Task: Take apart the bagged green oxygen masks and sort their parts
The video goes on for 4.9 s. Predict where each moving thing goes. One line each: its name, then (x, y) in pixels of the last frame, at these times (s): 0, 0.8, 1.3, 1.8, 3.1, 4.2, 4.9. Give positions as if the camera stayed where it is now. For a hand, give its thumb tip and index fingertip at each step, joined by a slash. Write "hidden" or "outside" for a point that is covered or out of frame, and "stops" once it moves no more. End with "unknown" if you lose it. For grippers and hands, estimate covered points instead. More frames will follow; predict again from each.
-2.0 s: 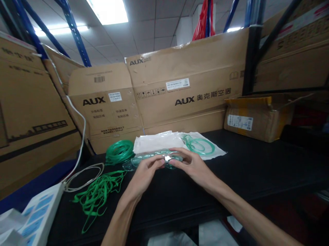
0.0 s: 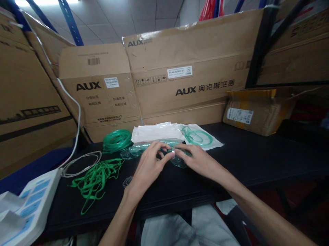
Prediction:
clear green oxygen mask: (178, 157) (177, 157) (178, 162) (181, 155) (174, 143) (170, 146) (170, 146)
small metal nose clip: (173, 154) (167, 155) (166, 149) hidden hidden hidden hidden
left hand: (173, 154)/(172, 151) (171, 158)/(172, 151) (167, 153)/(169, 143) (145, 176)/(142, 177) (167, 145)/(168, 141) (163, 147)/(166, 141) (163, 146)/(165, 140)
right hand: (175, 150)/(170, 151) (175, 163)/(172, 152) (176, 164)/(175, 157) (179, 158)/(178, 151) (178, 141)/(178, 135) (176, 150)/(172, 141) (177, 147)/(172, 141)

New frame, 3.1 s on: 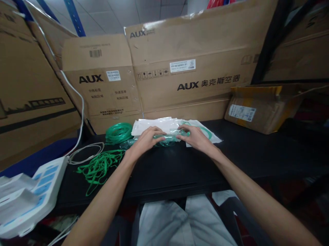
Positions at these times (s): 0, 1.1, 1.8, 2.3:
white and clear packaging bag: (204, 133) (204, 133) (204, 133) (194, 134)
coiled green oxygen tubing: (202, 131) (202, 131) (202, 131) (193, 133)
right hand: (177, 136)/(177, 130) (175, 144)/(171, 136) (175, 142)/(171, 136) (189, 128)/(188, 127)

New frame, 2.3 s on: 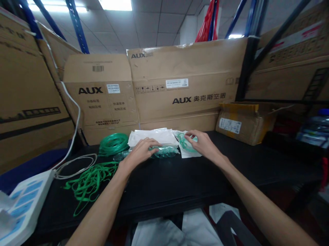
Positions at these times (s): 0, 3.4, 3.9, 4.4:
white and clear packaging bag: (189, 145) (141, 125) (156, 136) (156, 138)
coiled green oxygen tubing: (189, 144) hidden hidden (235, 68)
clear green oxygen mask: (181, 138) hidden hidden (220, 110)
left hand: (159, 150)/(163, 146) (145, 132)/(150, 136) (154, 134)/(153, 132) (171, 138)/(166, 134)

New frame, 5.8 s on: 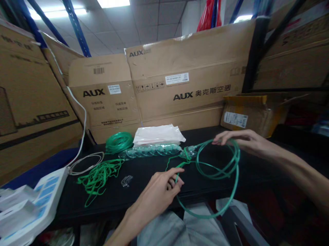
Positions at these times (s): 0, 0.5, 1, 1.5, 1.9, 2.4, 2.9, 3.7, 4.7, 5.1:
coiled green oxygen tubing: (218, 161) (216, 170) (213, 174) (211, 172) (202, 170) (197, 163) (200, 168) (197, 171) stops
clear green oxygen mask: (189, 153) (190, 152) (185, 154) (188, 154) (184, 153) (173, 159) (173, 156) (171, 167) hidden hidden
green elastic strap: (176, 163) (178, 161) (179, 161) (180, 160) (176, 161) (175, 173) (181, 182) (185, 191) (168, 203) (169, 202)
left hand: (182, 183)/(185, 173) (192, 163)/(195, 160) (213, 194)/(203, 188) (214, 199)/(206, 187) (207, 192)/(204, 185) (224, 193)/(216, 184) (177, 154)/(174, 152) (175, 165)/(176, 165) (174, 166)/(186, 167) (186, 172)/(186, 172)
right hand: (230, 141)/(224, 146) (214, 163)/(216, 163) (217, 162)/(221, 163) (221, 159)/(218, 157) (224, 174)/(216, 176) (216, 174)/(213, 178) (193, 152)/(190, 152) (184, 159)/(181, 164) (218, 165)/(207, 166) (212, 172)/(209, 174)

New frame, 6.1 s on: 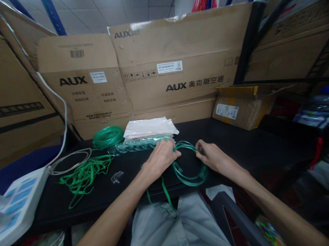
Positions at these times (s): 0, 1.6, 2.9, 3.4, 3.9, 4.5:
coiled green oxygen tubing: (190, 163) hidden (101, 134) stops
clear green oxygen mask: hidden (154, 166) (155, 140) (160, 140) (158, 136) (158, 140)
green elastic strap: (163, 195) (163, 195) (152, 165) (150, 166) (148, 162) (145, 166)
right hand: (196, 152)/(195, 151) (184, 136)/(180, 135) (156, 140)/(155, 138) (153, 144)/(158, 137) (155, 140)/(158, 133) (153, 144)/(161, 138)

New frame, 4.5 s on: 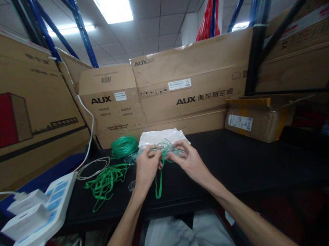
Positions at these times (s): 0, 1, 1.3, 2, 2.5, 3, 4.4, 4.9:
clear green oxygen mask: (171, 150) (176, 148) (190, 139) (173, 151) (202, 130) (189, 145) (171, 156) (173, 162)
green elastic strap: (159, 176) (163, 171) (169, 162) (168, 166) (149, 160) (112, 174) hidden hidden
left hand: (161, 150)/(161, 152) (170, 159)/(169, 161) (160, 156)/(159, 160) (167, 156)/(165, 155) (147, 151)/(142, 157) (111, 166)/(105, 169) (163, 153)/(167, 157) (166, 158)/(168, 160)
right hand: (168, 154)/(174, 148) (172, 150)/(172, 145) (185, 138)/(184, 136) (170, 159)/(167, 149) (197, 132)/(197, 128) (184, 149)/(181, 141) (169, 154)/(164, 150) (169, 160)/(164, 158)

